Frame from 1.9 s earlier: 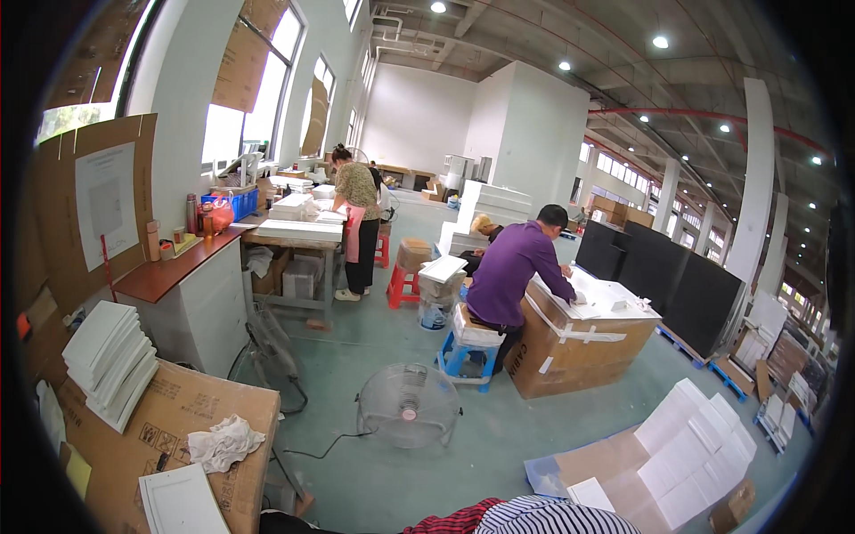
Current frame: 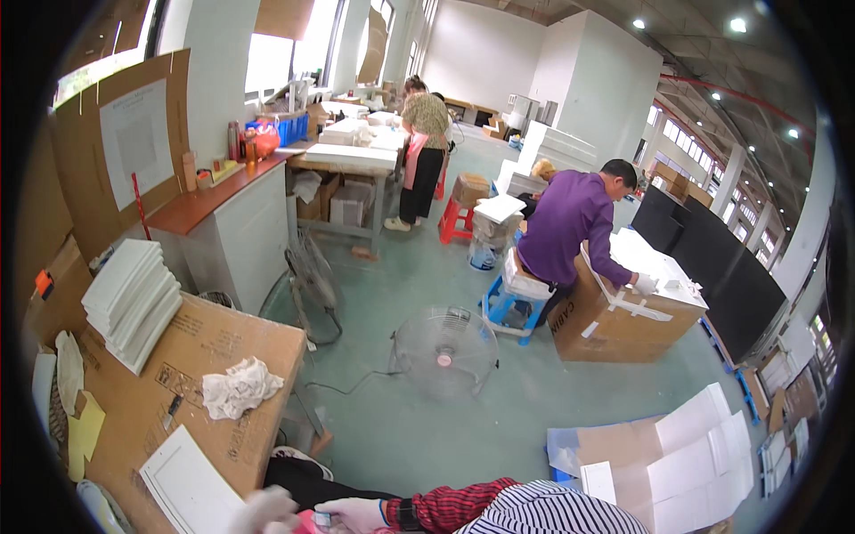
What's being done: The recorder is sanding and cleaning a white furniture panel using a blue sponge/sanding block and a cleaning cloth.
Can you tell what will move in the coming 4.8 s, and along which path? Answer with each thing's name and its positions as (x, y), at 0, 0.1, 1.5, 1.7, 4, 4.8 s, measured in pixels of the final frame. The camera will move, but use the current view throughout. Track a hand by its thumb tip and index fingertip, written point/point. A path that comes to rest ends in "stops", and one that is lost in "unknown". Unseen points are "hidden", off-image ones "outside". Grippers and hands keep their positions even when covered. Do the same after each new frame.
white furniture panel: (192, 489) (192, 489) (192, 489) (192, 489) (73, 290) (112, 282)
small blue scraper: (322, 519) (319, 522) (324, 519) (325, 518) (289, 504) (296, 496)
left hand: (278, 529)/(262, 497) outside/(205, 479) unknown
right hand: (312, 508)/(314, 520) (312, 509)/(315, 521) (321, 510)/(323, 528) (320, 503)/(323, 521) (289, 496)/(292, 514) (292, 489)/(293, 508)

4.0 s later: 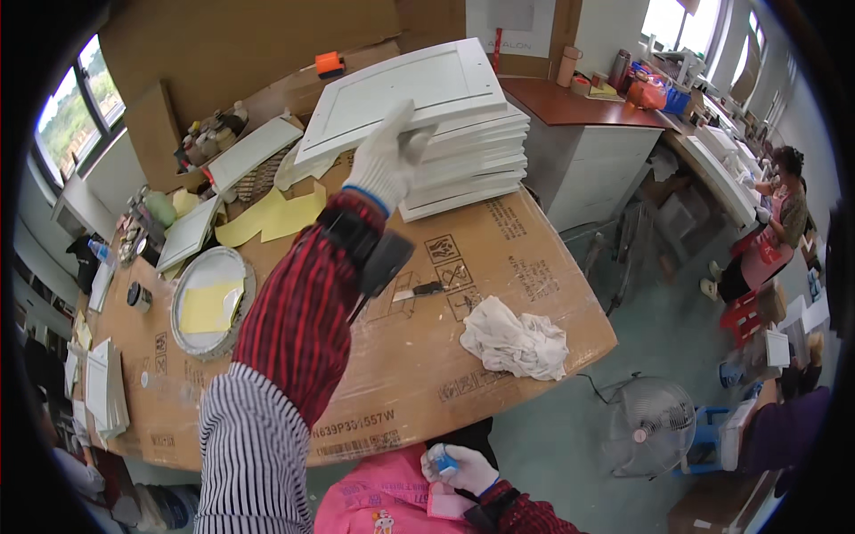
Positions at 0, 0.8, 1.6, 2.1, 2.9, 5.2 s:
white furniture panel: (401, 96) (452, 120) stops
small blue scraper: (442, 461) (454, 457) (353, 459) (214, 328) (213, 337) (213, 337)
crumpled white cleaning cloth: (514, 339) (514, 339) (514, 339) (514, 339) (518, 299) (380, 311)
small black-handled blade: (419, 290) (419, 290) (419, 290) (419, 290) hidden (149, 390)
left hand: (404, 108)/(409, 105) (480, 261)/(482, 275) (348, 494)/(354, 493) (261, 450)/(265, 439) (434, 296)/(430, 286) (166, 395)/(153, 380)
right hand: (450, 450)/(431, 461) (458, 444)/(437, 455) (373, 451)/(359, 450) (218, 337)/(231, 323) (522, 294)/(524, 296) (381, 289)/(381, 286)

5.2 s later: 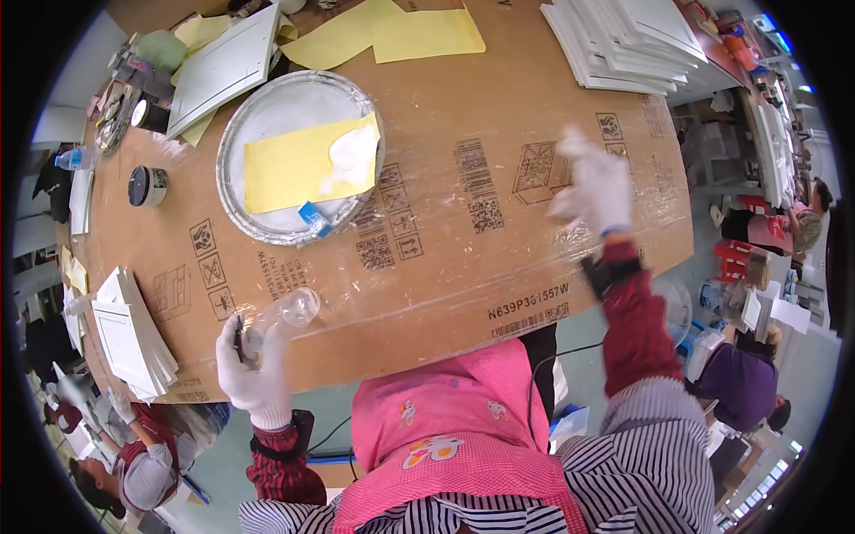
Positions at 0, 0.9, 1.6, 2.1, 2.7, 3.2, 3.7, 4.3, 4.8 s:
crumpled white cleaning cloth: (572, 180) (678, 231) (652, 258) (401, 313) (395, 217) (300, 378) (252, 256) (212, 214) (252, 414)
small black-handled blade: (240, 342) (236, 312) (218, 302) (233, 316) (239, 423) (232, 465) (227, 499) (230, 504) (241, 525)
clear plastic bottle: (281, 320) (294, 303) (285, 301) (286, 307) (263, 395) (250, 433) (240, 454) (245, 454) (254, 470)
left hand: (268, 332)/(233, 318) (269, 311)/(248, 297) (244, 312)/(223, 298) (269, 312)/(247, 302) (267, 412)/(246, 407) (257, 450)/(237, 448) (250, 480)/(224, 478) (261, 486)/(229, 482) (261, 492)/(248, 501)
right hand: (576, 156)/(566, 148) (671, 231)/(675, 227) (623, 277)/(628, 269) (393, 334)/(393, 313) (386, 238)/(405, 200) (303, 391)/(293, 369) (254, 282)/(256, 269) (201, 205)/(211, 191) (251, 425)/(250, 425)

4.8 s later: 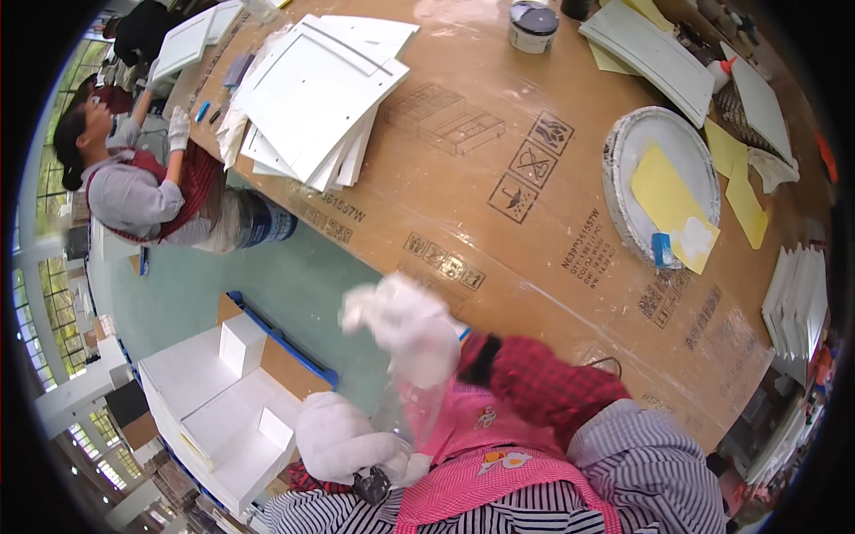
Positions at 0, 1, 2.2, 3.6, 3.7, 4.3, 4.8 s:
crumpled white cleaning cloth: (377, 306) (496, 177) (701, 302) (548, 373) (569, 377) (673, 293) (675, 290)
small black-handled blade: (371, 486) (380, 488) (648, 404) (631, 268) (659, 284) (671, 268) (572, 286)
clear plastic bottle: (412, 400) (413, 414) (611, 375) (598, 272) (626, 291) (632, 271) (648, 285)
left hand: (421, 441)/(394, 447) (415, 466)/(400, 453) (633, 403)/(650, 397) (644, 290)/(633, 261) (667, 307)/(664, 277) (675, 306)/(675, 261) (579, 302)/(576, 295)
right hand: (373, 319)/(366, 316) (485, 196)/(499, 179) (699, 293)/(712, 285) (560, 381)/(554, 360) (580, 389)/(565, 375) (682, 293)/(699, 285) (651, 351)/(663, 342)

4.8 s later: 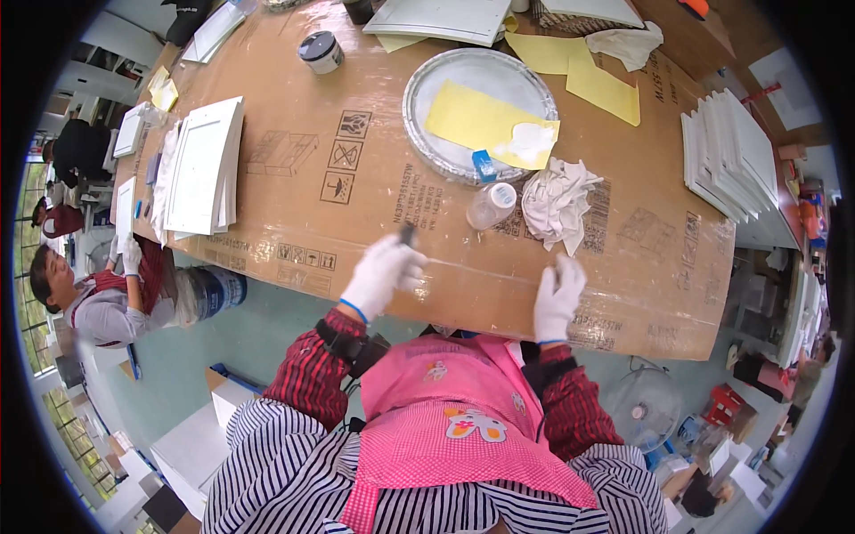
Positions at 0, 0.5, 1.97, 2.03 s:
small black-handled blade: (406, 236) (505, 245) hidden hidden
left hand: (412, 246)/(418, 243) (427, 286)/(434, 294) outside outside
right hand: (551, 269)/(563, 255) (497, 298)/(499, 286) (273, 371)/(276, 362) (271, 391)/(273, 382)

